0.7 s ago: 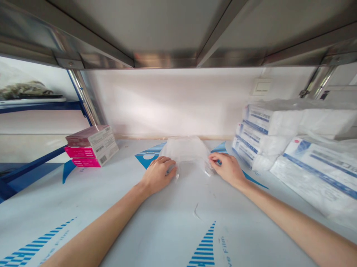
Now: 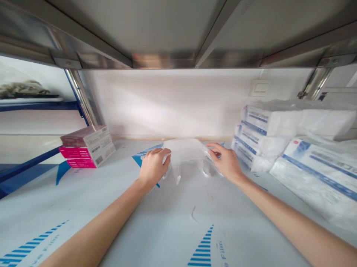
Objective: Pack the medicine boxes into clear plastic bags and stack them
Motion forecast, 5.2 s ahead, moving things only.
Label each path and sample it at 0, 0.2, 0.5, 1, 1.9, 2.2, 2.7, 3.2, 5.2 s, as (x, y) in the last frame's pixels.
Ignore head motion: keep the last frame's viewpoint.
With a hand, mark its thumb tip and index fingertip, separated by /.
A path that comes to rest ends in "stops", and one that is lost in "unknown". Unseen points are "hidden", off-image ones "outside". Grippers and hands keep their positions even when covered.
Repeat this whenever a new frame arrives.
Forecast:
clear plastic bag: (187, 154) (188, 155) (188, 156) (189, 156) (194, 161) (194, 160) (194, 162) (194, 162) (205, 194)
left hand: (168, 155)/(171, 153) (169, 157)/(170, 157) (160, 166)/(184, 156) (178, 165)/(177, 169) (167, 163)/(182, 152) (167, 164)/(175, 164) (170, 166)/(176, 167) (172, 164)/(175, 163) (180, 219)/(182, 190)
right hand: (210, 151)/(205, 147) (212, 152)/(205, 153) (219, 160)/(206, 159) (220, 170)/(210, 172) (226, 164)/(214, 164) (221, 163)/(216, 166) (222, 168)/(217, 171) (220, 165)/(215, 163) (241, 213)/(222, 189)

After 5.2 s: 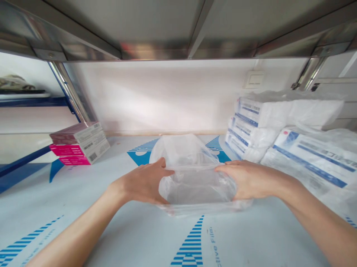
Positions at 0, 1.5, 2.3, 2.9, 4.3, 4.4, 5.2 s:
light pink medicine box: hidden (39, 142) (157, 119) (200, 161) (197, 183) stops
left hand: (173, 209)/(175, 183) (71, 154)/(42, 141) (139, 131)/(136, 109) (180, 162)/(180, 142) (162, 169)/(175, 173) (163, 170)/(179, 172) (171, 154)/(170, 156)
right hand: (231, 201)/(214, 180) (50, 145)/(50, 137) (180, 119)/(180, 114) (220, 154)/(216, 162) (217, 165)/(211, 163) (216, 163)/(212, 163) (222, 161)/(216, 145)

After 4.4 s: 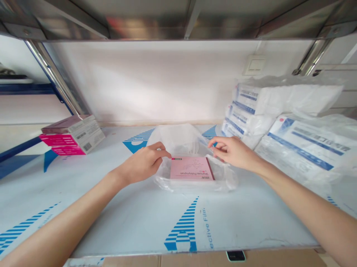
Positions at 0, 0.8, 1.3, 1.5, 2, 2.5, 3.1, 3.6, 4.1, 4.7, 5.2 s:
clear plastic bag: (195, 172) (195, 168) (197, 165) (196, 163) (198, 161) (195, 166) (193, 174) (193, 171) (185, 170) (196, 170) (195, 169)
light pink medicine box: (191, 168) (191, 168) (191, 168) (191, 168) (196, 174) (191, 178) (190, 180) (189, 180) (182, 177) (193, 178) (192, 178)
left hand: (159, 158)/(174, 160) (165, 141)/(164, 143) (143, 144)/(166, 153) (136, 150)/(153, 155) (149, 125)/(144, 126) (175, 146)/(185, 113) (192, 148)/(190, 159) (187, 135)/(192, 144) (190, 155)/(190, 148) (190, 162)/(203, 160) (184, 153)/(193, 153)
right hand: (211, 151)/(207, 151) (217, 148)/(211, 132) (247, 131)/(238, 104) (247, 125)/(241, 103) (239, 107)/(244, 94) (203, 126)/(196, 125) (181, 145)/(174, 143) (192, 142)/(198, 146) (186, 157)/(189, 137) (201, 150)/(187, 137) (192, 145)/(189, 140)

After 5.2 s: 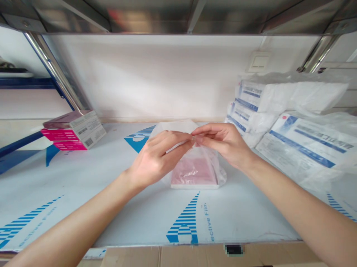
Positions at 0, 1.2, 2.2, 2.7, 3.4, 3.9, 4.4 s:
clear plastic bag: (198, 165) (201, 178) (198, 179) (266, 168) (340, 105) (329, 113) outside
light pink medicine box: (194, 173) (203, 180) (200, 179) (272, 170) (345, 105) (333, 114) outside
left hand: (187, 149)/(196, 149) (180, 184)/(180, 183) (179, 203)/(178, 187) (260, 145)/(253, 131) (325, 131)/(310, 100) (307, 129)/(319, 102) (285, 143)/(298, 125)
right hand: (195, 141)/(192, 135) (191, 163)/(200, 168) (210, 193)/(193, 163) (283, 195)/(287, 138) (349, 106)/(331, 100) (325, 115)/(315, 103) outside

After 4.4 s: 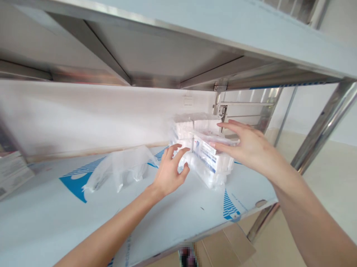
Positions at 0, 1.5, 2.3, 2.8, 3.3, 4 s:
clear plastic bag: (215, 139) (195, 144) stops
light pink medicine box: (215, 140) (196, 145) stops
clear plastic bag: (123, 166) (119, 167) (121, 170) (121, 171) (119, 171) (118, 173)
left hand: (185, 163)/(190, 150) (103, 178)/(113, 177) (114, 181)/(112, 185) (104, 179)/(109, 181) (100, 178)/(105, 181) (96, 181)/(112, 164)
right hand: (210, 143)/(216, 126) (144, 170)/(140, 172) (146, 171)/(138, 172) (143, 172)/(137, 173) (140, 173)/(135, 177) (151, 171)/(137, 167)

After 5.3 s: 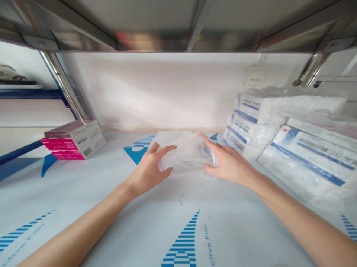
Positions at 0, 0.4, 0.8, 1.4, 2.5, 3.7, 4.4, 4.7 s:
clear plastic bag: (188, 156) (190, 167) (193, 178) (199, 182) stops
light pink medicine box: (71, 129) (71, 129) (71, 129) (71, 129) (71, 129) (95, 128) (201, 143) (197, 149)
left hand: (170, 167)/(175, 147) (172, 183)/(178, 157) (173, 194)/(172, 165) (175, 174)/(176, 177) (114, 148)/(118, 155) (111, 160)/(116, 162) (178, 140)/(182, 124) (174, 155)/(176, 124)
right hand: (206, 165)/(201, 133) (205, 173)/(197, 149) (217, 194)/(204, 163) (203, 188)/(196, 174) (121, 152)/(126, 155) (87, 132)/(65, 121) (223, 139)/(213, 124) (216, 154)/(210, 138)

